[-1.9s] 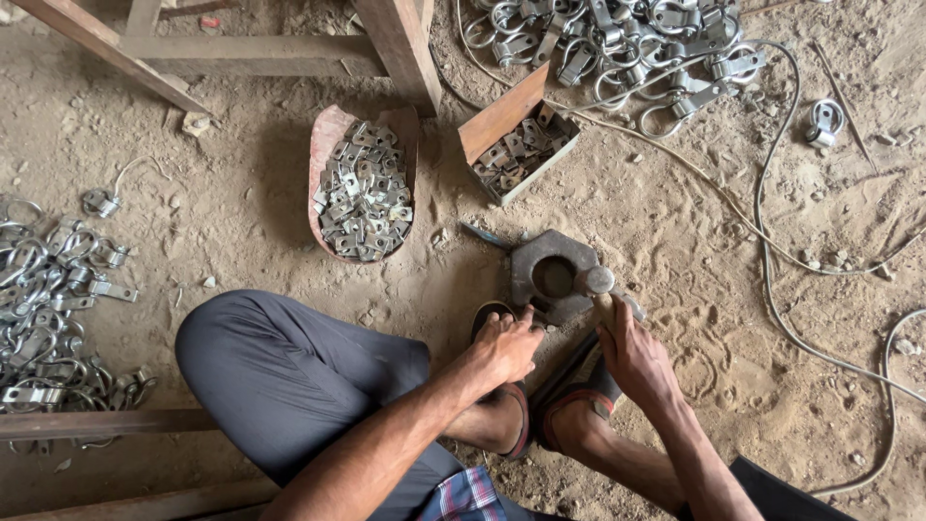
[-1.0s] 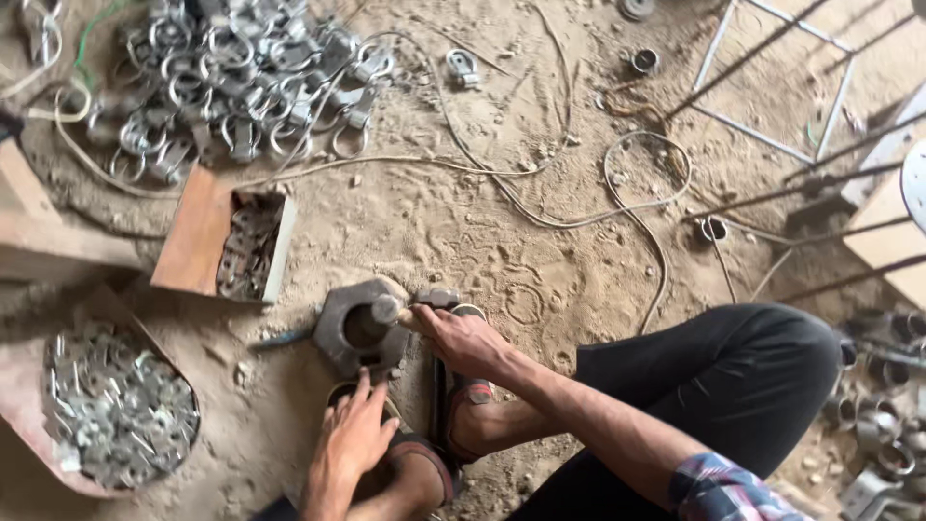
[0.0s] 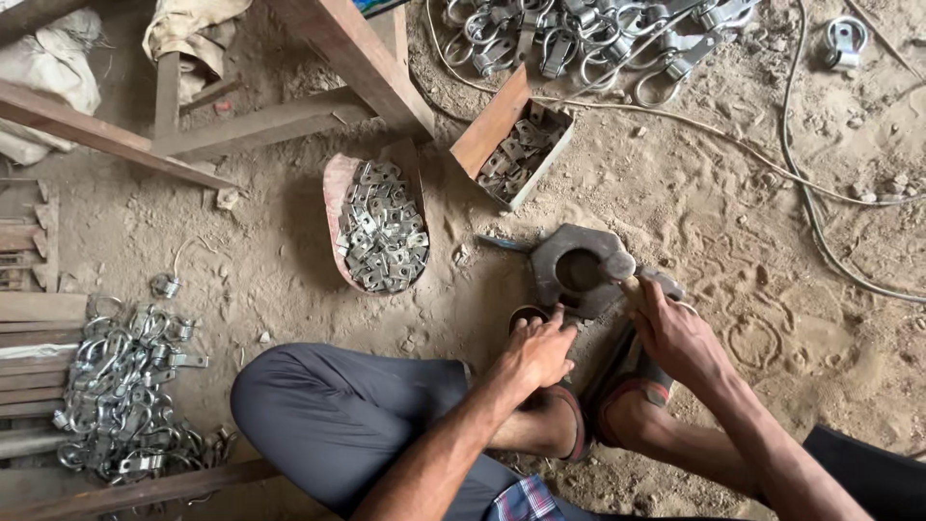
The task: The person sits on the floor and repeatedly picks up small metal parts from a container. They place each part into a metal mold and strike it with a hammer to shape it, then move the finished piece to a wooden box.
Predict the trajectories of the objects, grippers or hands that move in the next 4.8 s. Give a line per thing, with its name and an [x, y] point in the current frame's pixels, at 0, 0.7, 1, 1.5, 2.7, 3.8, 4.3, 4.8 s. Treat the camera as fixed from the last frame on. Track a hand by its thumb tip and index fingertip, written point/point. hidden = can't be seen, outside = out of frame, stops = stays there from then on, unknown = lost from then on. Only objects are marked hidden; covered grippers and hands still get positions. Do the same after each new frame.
hammer with wooden handle: [628, 279] [621, 277] [641, 263] [629, 269] [657, 285] [653, 285] stops
small metal plate with hole: hidden hidden [610, 271] [610, 271] hidden [604, 285] stops
left hand: [572, 366]/[571, 329] [564, 363]/[565, 326] [568, 366]/[571, 326] [564, 362]/[564, 326] [610, 312]/[608, 268] [595, 289]/[595, 264] [617, 302]/[583, 279] [613, 300]/[583, 283]
right hand: [636, 314]/[645, 283] [627, 310]/[639, 279] [642, 300]/[658, 265] [639, 302]/[649, 285] [651, 324]/[669, 291] [658, 324]/[672, 308] stops

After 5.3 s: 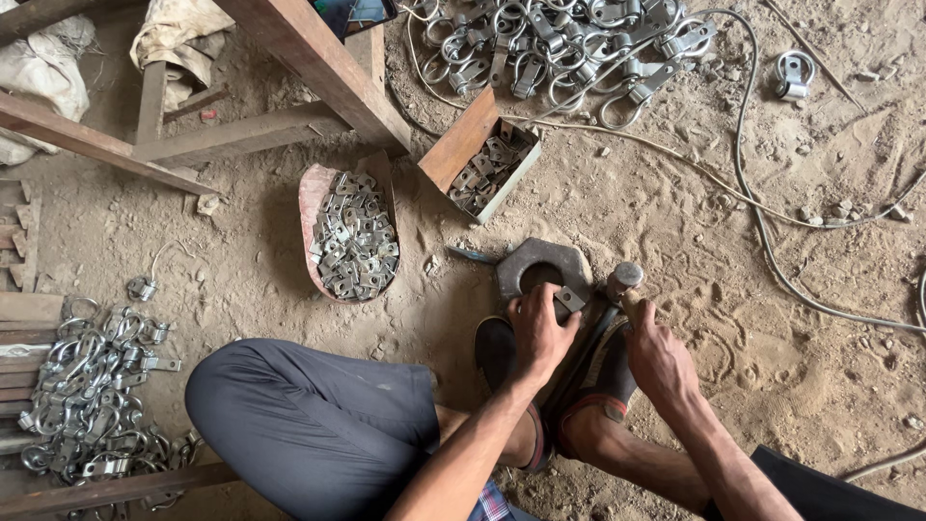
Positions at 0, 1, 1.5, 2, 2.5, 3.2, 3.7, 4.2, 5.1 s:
hammer with wooden handle: [628, 291] [632, 291] [633, 290] [637, 288] [587, 292] [591, 300] [594, 301] [582, 284] [596, 293]
left hand: [579, 313]/[557, 288] [581, 314]/[559, 292] [583, 311]/[560, 288] [583, 320]/[553, 279] [480, 360]/[484, 315] [516, 363]/[522, 317] [520, 372]/[533, 327] [533, 369]/[536, 334] [539, 374]/[543, 339]
right hand: [633, 329]/[650, 312] [635, 330]/[654, 308] [633, 327]/[651, 304] [640, 316]/[652, 301] [592, 324]/[606, 309] [600, 337]/[599, 302] [599, 342]/[604, 305] [596, 329]/[602, 287] [600, 314]/[611, 313]

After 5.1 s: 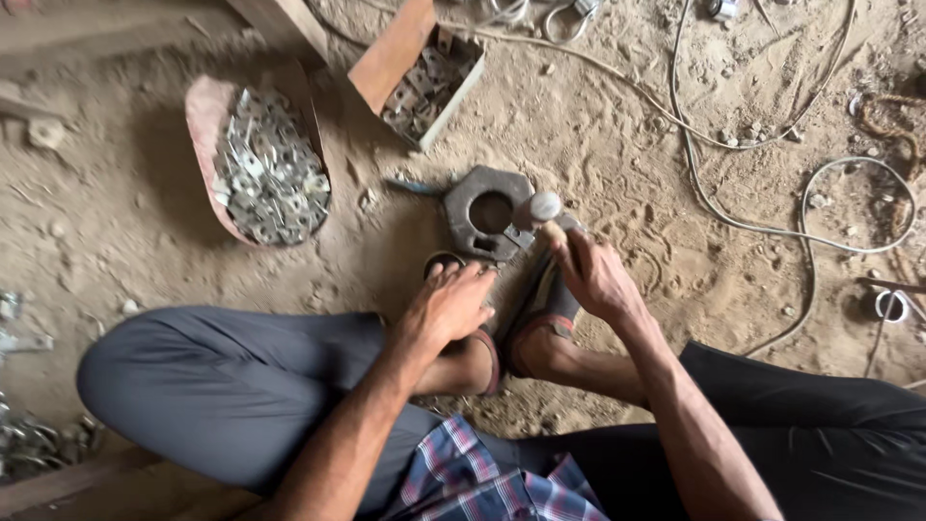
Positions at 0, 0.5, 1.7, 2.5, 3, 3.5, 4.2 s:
hammer with wooden handle: [550, 223] [531, 230] [524, 239] [527, 232] [525, 230] [542, 221] [553, 214]
right hand: [558, 244]/[563, 242] [534, 252]/[551, 250] [531, 259]/[548, 257] [530, 254]/[550, 257] [531, 251]/[547, 247] [542, 244]/[556, 246] [552, 235]/[558, 224]

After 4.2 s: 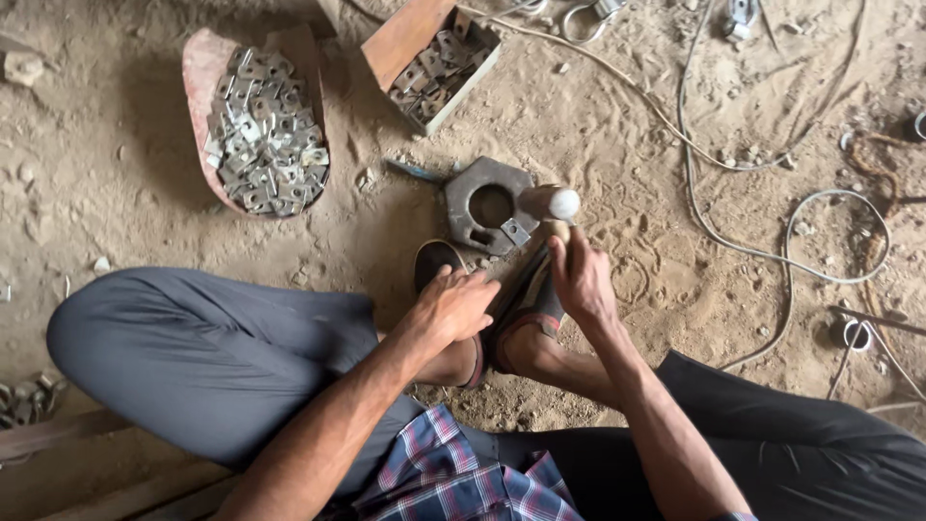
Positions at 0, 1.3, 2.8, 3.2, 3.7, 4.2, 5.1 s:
hammer with wooden handle: [558, 219] [537, 228] [563, 209] [571, 201] [571, 213] [538, 225] [548, 224]
small metal plate with hole: [515, 232] [515, 232] [511, 233] [506, 221] [511, 218] [505, 209] [479, 216]
left hand: [487, 320]/[487, 289] [486, 333]/[487, 303] [495, 309]/[513, 269] [494, 291]/[501, 262] [496, 287]/[496, 253] [485, 245]/[478, 222] [488, 220]/[496, 213]
right hand: [557, 240]/[562, 229] [538, 250]/[556, 252] [563, 232]/[570, 248] [572, 222]/[571, 246] [572, 232]/[576, 233] [541, 250]/[559, 254] [552, 253]/[557, 257]

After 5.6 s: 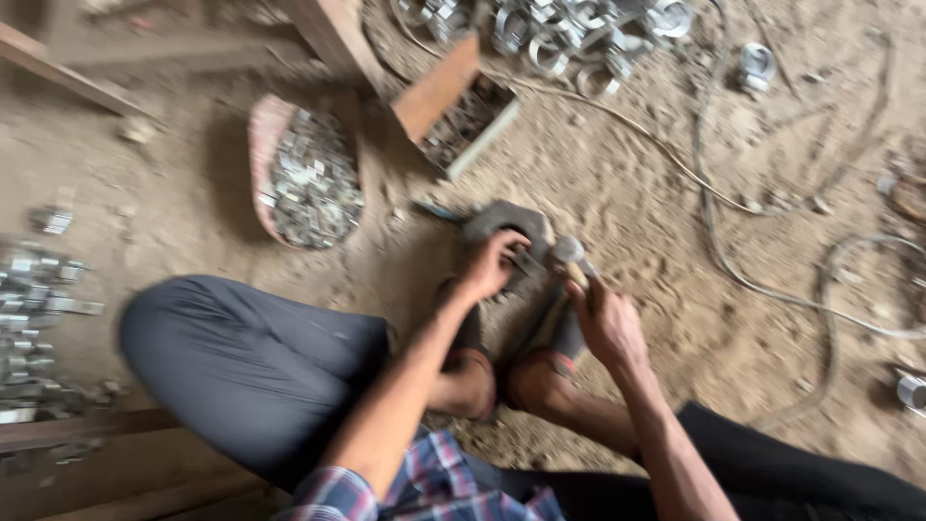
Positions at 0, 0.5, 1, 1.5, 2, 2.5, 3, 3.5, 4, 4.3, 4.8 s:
hammer with wooden handle: [573, 265] [553, 269] [555, 268] [584, 266] [581, 264] [588, 282] [590, 281] [587, 278] [587, 272] [594, 268] [598, 269]
left hand: [505, 263]/[524, 241] [494, 239]/[505, 212] [511, 247]/[517, 236] [472, 199]/[470, 191] [490, 173]/[478, 153] [470, 118]/[482, 78] [488, 121]/[468, 96] [501, 138]/[470, 108] [479, 155]/[450, 139] [427, 135]/[420, 140] [296, 172]/[279, 163]
right hand: [569, 285]/[583, 294] [557, 286]/[572, 288] [555, 289]/[573, 298] [583, 294]/[595, 295] [583, 286]/[595, 297] [584, 303]/[598, 310] [588, 304]/[598, 309] [586, 301]/[597, 307] [588, 297]/[598, 303] [590, 289]/[607, 299] [597, 290]/[610, 302]

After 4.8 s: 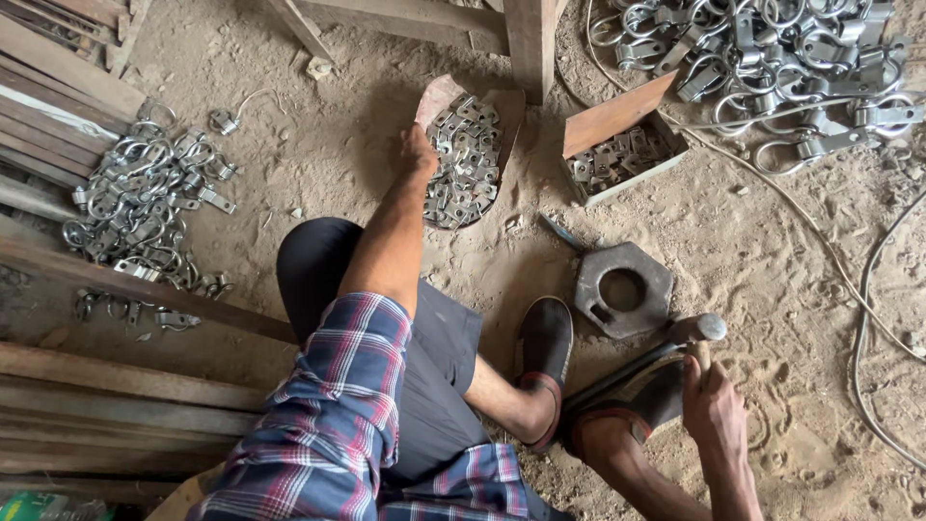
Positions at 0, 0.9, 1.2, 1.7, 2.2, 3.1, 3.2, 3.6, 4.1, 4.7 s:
hammer with wooden handle: [699, 343] [699, 344] [693, 322] [698, 323] [698, 320] [691, 311] [687, 313] [657, 314] [669, 307] [709, 304]
small metal plate with hole: hidden [474, 140] [597, 212] [655, 303] [647, 302] [634, 284] [634, 284] [634, 284] [642, 302] [638, 303]
left hand: [437, 147]/[426, 134] [482, 156]/[463, 135] [605, 224]/[581, 209] [646, 319]/[633, 292] [638, 321]/[630, 290] [590, 327]/[595, 289] [593, 319]/[598, 279] [591, 324]/[594, 298] [610, 319]/[617, 314] [605, 319]/[617, 311]
right hand: [691, 364]/[699, 382] [687, 363]/[697, 377] [685, 345]/[698, 362] [690, 345]/[696, 359] [691, 342]/[697, 359] [679, 325]/[686, 325] [674, 330]/[683, 332] [645, 331]/[673, 322] [664, 324]/[676, 331] [706, 324]/[707, 325]

